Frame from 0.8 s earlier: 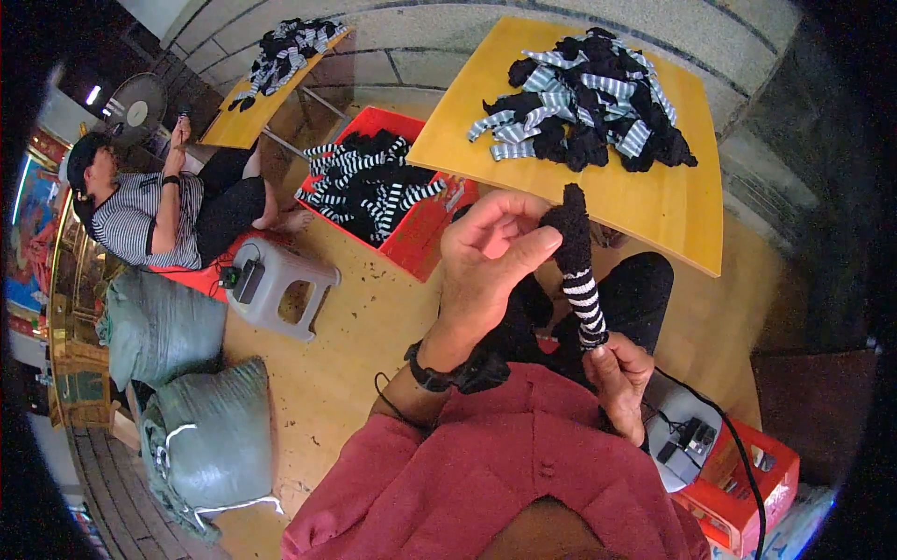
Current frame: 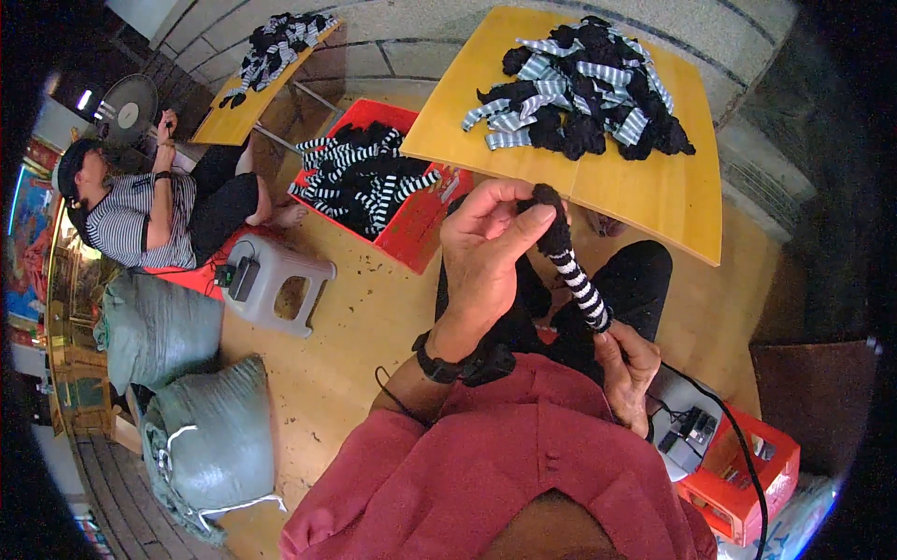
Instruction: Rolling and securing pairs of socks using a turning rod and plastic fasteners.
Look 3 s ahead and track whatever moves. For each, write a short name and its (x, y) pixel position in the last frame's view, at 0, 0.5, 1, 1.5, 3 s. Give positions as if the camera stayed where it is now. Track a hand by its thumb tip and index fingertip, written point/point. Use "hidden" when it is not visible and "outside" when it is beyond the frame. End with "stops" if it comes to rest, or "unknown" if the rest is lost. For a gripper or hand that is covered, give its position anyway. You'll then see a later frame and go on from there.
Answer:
left hand: (541, 213)/(536, 191) (569, 245)/(549, 219) (559, 227)/(537, 207) (529, 203)/(534, 185) (521, 235)/(508, 214)
right hand: (600, 336)/(599, 329) (596, 338)/(592, 335) (592, 338)/(589, 330) (595, 340)/(586, 307) (598, 372)/(596, 334)

